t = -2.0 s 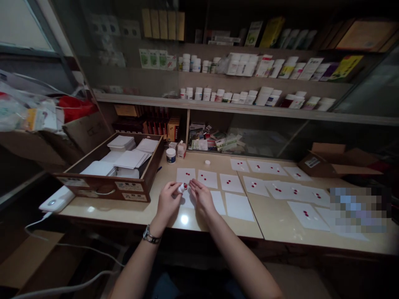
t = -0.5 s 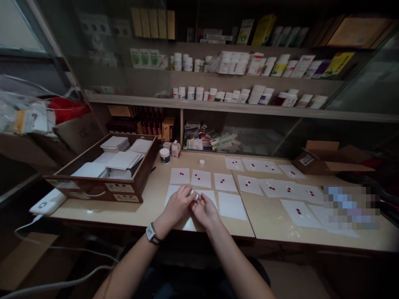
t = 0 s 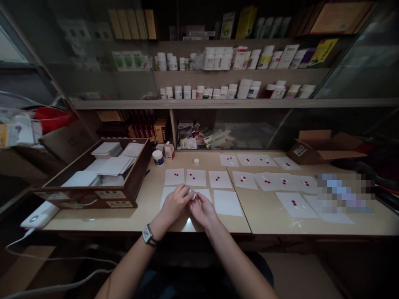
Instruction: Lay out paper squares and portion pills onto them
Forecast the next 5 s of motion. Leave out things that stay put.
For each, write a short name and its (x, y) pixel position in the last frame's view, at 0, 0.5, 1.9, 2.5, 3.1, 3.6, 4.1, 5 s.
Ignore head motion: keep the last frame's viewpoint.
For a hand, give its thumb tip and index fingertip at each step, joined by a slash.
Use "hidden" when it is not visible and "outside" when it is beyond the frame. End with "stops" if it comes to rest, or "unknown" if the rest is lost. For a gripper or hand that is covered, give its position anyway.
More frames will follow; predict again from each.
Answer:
small white pill bottle: (191, 194) (189, 193) (189, 196) (185, 197) (177, 190) (176, 188) (196, 196) (197, 198)
left hand: (190, 199)/(193, 195) (185, 197)/(191, 193) (185, 200)/(193, 196) (178, 202)/(185, 192) (174, 196)/(179, 186) (174, 194)/(178, 184) (190, 199)/(199, 194) (194, 203)/(200, 200)
right hand: (194, 193)/(195, 190) (191, 191)/(192, 188) (193, 190)/(189, 185) (197, 193)/(198, 184) (199, 202)/(188, 186) (202, 193)/(195, 177) (196, 194)/(196, 185) (195, 192)/(193, 186)

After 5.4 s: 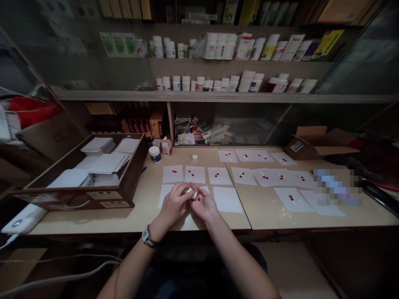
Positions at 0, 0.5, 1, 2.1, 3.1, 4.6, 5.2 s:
small white pill bottle: (193, 194) (193, 196) (192, 196) (195, 196) (196, 189) (182, 186) (184, 189)
left hand: (185, 198)/(196, 192) (188, 199)/(197, 194) (186, 201)/(197, 193) (190, 201)/(199, 192) (193, 195)/(198, 185) (182, 192)/(182, 181) (184, 195)/(184, 183)
right hand: (195, 188)/(191, 182) (196, 187)/(190, 182) (200, 187)/(194, 180) (202, 185)/(193, 181) (201, 181)/(195, 177) (227, 183)/(222, 182) (240, 179)/(231, 178)

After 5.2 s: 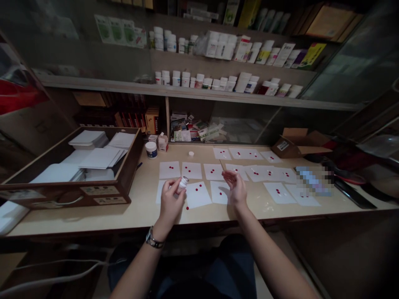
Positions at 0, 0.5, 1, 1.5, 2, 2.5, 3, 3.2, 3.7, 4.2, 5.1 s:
small white pill bottle: (183, 184) (178, 186) (175, 184) (175, 183) (173, 185) (168, 185) (159, 184) (161, 186) (173, 198) (175, 203) (165, 194)
small white bottle cap: (191, 154) (191, 154) (191, 154) (191, 154) (191, 154) (191, 154) (191, 154) (191, 154) (191, 154) (191, 154) (179, 156)
round red pill: (188, 208) (188, 208) (188, 208) (188, 208) (188, 208) (188, 208) (188, 208) (188, 208) (187, 203) (177, 195) hidden
left hand: (182, 190)/(182, 178) (179, 191)/(178, 179) (175, 190)/(173, 178) (174, 189)/(173, 178) (173, 190)/(173, 179) (171, 189)/(167, 180) (162, 187)/(157, 179) (164, 190)/(159, 181) (173, 201)/(172, 191) (177, 206)/(176, 195) (165, 199)/(165, 189)
right hand: (235, 174)/(227, 173) (219, 180)/(214, 177) (222, 192)/(214, 178) (219, 192)/(213, 179) (217, 193)/(214, 179) (223, 190)/(217, 174) (217, 189)/(210, 183) (194, 202)/(192, 201) (187, 201)/(187, 203) (179, 196)/(176, 196) (180, 160)/(179, 155)

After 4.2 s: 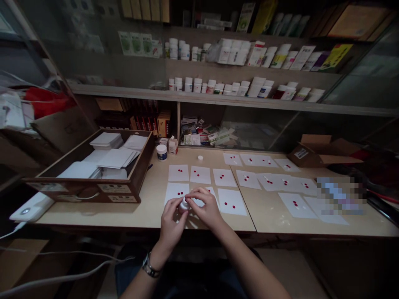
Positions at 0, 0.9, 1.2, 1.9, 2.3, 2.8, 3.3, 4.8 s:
small white pill bottle: (183, 206) (174, 196) (178, 196) (189, 183) (194, 178) (195, 180) (196, 181) (185, 155)
small white bottle cap: (200, 157) (188, 159) (179, 191) (193, 179) (197, 175) (197, 176) (199, 177) (185, 152)
left hand: (184, 209)/(185, 199) (173, 201)/(173, 191) (178, 202)/(178, 192) (190, 188)/(186, 171) (196, 184)/(188, 166) (195, 185)/(189, 168) (195, 186)/(191, 169) (170, 163)/(170, 159)
right hand: (188, 199)/(184, 199) (190, 163)/(188, 158) (183, 195)/(177, 189) (192, 182)/(187, 173) (194, 177)/(192, 167) (196, 178)/(195, 169) (196, 179)/(195, 170) (184, 154)/(185, 152)

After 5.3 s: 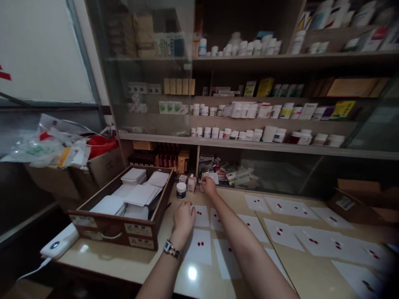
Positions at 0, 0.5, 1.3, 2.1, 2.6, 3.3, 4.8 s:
dark blue pill jar: (181, 192) (180, 191) (205, 230) (205, 228) (202, 227) (200, 225) (196, 217)
wide white jar lid: (181, 186) (180, 185) (212, 219) (212, 220) (210, 221) (210, 219) (214, 192)
left hand: (191, 208)/(192, 207) (185, 207)/(184, 203) (212, 234)/(207, 226) (213, 233)/(206, 223) (208, 232)/(204, 224) (206, 233)/(204, 219) (200, 222)/(196, 209)
right hand: (202, 183)/(201, 182) (180, 187)/(182, 182) (202, 218)/(212, 218) (211, 222)/(209, 211) (208, 222)/(206, 203) (206, 224)/(206, 199) (215, 195)/(215, 193)

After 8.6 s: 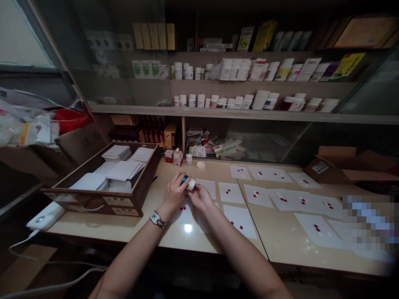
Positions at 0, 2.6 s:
dark blue pill jar: (188, 183) (171, 175)
left hand: (183, 186)/(190, 177) (174, 179)/(171, 168)

